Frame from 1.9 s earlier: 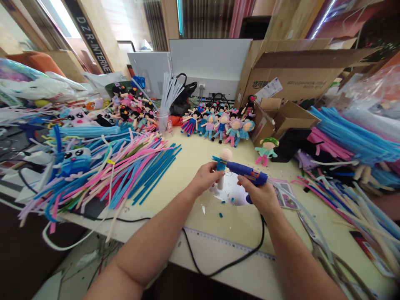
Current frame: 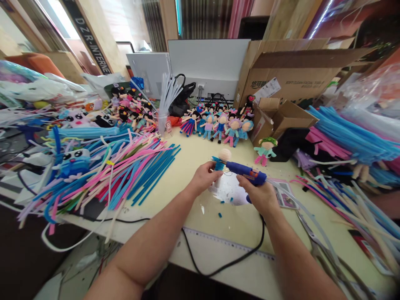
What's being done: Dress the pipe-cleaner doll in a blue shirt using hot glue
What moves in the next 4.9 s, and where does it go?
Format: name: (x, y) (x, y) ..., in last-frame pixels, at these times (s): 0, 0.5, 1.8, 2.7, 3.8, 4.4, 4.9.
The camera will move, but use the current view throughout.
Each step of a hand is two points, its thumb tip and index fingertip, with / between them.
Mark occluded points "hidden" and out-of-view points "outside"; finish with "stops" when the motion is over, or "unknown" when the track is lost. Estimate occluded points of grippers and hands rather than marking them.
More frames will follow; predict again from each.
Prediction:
blue hot glue gun: (247, 173) (246, 174) (260, 170) (285, 190) stops
right hand: (238, 175)/(240, 181) (237, 176)/(241, 182) (252, 170)/(249, 179) (280, 203)/(286, 195) (231, 192)/(226, 195) (227, 201)/(224, 205) (228, 184)/(232, 186)

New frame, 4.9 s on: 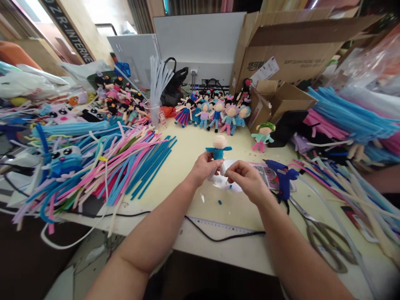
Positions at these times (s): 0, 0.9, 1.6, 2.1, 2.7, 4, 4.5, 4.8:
pipe-cleaner doll with blue shirt: (218, 154) (214, 154) (225, 162) (227, 163) stops
left hand: (224, 161)/(222, 158) (222, 161)/(217, 159) (234, 169)/(230, 165) (231, 173)/(230, 164) (233, 171)/(230, 164) (234, 171)/(230, 163) (235, 174)/(232, 162) (234, 176)/(233, 162)
right hand: (227, 172)/(230, 174) (232, 167)/(228, 161) (234, 166)/(230, 164) (233, 167)/(233, 167) (232, 166)/(235, 170) (231, 169)/(237, 170) (235, 168)/(234, 165) (236, 167)/(233, 166)

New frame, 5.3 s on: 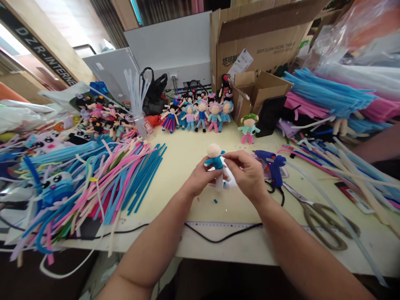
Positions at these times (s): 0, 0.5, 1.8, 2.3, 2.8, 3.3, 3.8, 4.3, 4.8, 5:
left hand: (226, 172)/(220, 160) (225, 175)/(223, 163) (222, 173)/(222, 169) (226, 173)/(223, 166) (224, 174)/(225, 167) (225, 171)/(221, 164) (226, 171)/(221, 165) (225, 171)/(221, 165) (223, 170)/(219, 162) (216, 165)/(215, 160)
right hand: (227, 160)/(223, 159) (222, 164)/(224, 164) (223, 165)/(229, 165) (222, 159)/(230, 154) (223, 163)/(229, 151) (220, 162)/(226, 151) (220, 163)/(226, 149) (221, 161)/(227, 148) (225, 157)/(230, 148) (231, 153)/(233, 155)

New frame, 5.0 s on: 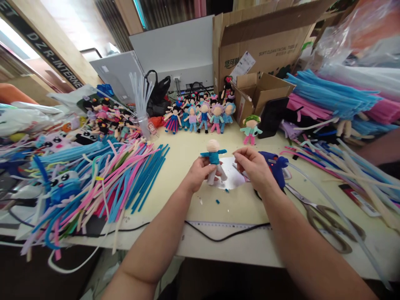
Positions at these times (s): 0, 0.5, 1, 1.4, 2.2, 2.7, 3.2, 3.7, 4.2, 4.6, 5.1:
pipe-cleaner doll with blue shirt: (214, 157) (212, 157) (210, 158) (210, 157) (209, 156) (211, 156) (209, 155) stops
blue hot glue gun: (276, 165) (276, 165) (276, 165) (276, 165) (276, 165) (276, 165) (276, 165) (276, 165) (277, 162) (263, 146) (244, 157)
left hand: (218, 165)/(217, 161) (212, 156)/(215, 159) (208, 152)/(210, 159) (200, 148)/(211, 158) (202, 150)/(210, 157) (208, 153)/(211, 158) (214, 162)/(210, 159) (213, 162)/(209, 158) (212, 160)/(210, 159) (209, 156)/(208, 158) (212, 156)/(208, 158)
right hand: (233, 154)/(235, 155) (228, 165)/(227, 168) (228, 170)/(225, 173) (230, 174)/(224, 176) (228, 170)/(220, 170) (225, 171)/(222, 173) (230, 170)/(222, 170) (272, 182)/(279, 190) (267, 164)/(270, 168) (250, 152)/(251, 153) (233, 161)/(237, 164)

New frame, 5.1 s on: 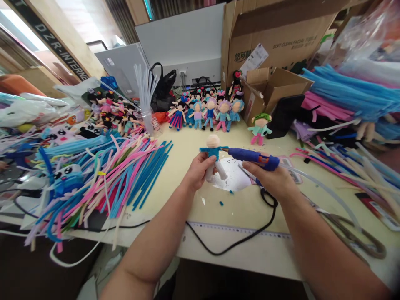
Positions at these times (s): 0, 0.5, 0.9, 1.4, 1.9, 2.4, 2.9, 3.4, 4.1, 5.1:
pipe-cleaner doll with blue shirt: (213, 153) (214, 154) (215, 154) (215, 155) (215, 155) (215, 155) (216, 155) (216, 154) (212, 153) (204, 149)
blue hot glue gun: (254, 158) (253, 158) (252, 159) (252, 159) (251, 158) (253, 158) (252, 158) (252, 158) (257, 156) (272, 161)
left hand: (218, 156)/(213, 157) (219, 157)/(215, 158) (219, 158)/(215, 157) (220, 158)/(216, 157) (220, 158)/(216, 156) (220, 159)/(215, 157) (220, 159)/(215, 157) (221, 159)/(216, 155) (217, 156)/(212, 156) (209, 151)/(205, 152)
right hand: (242, 163)/(245, 165) (241, 163)/(243, 165) (239, 163)/(241, 165) (240, 162)/(244, 166) (239, 162)/(244, 164) (240, 161)/(245, 162) (241, 160)/(244, 162) (240, 160)/(242, 161) (244, 159)/(248, 163) (264, 161)/(260, 157)

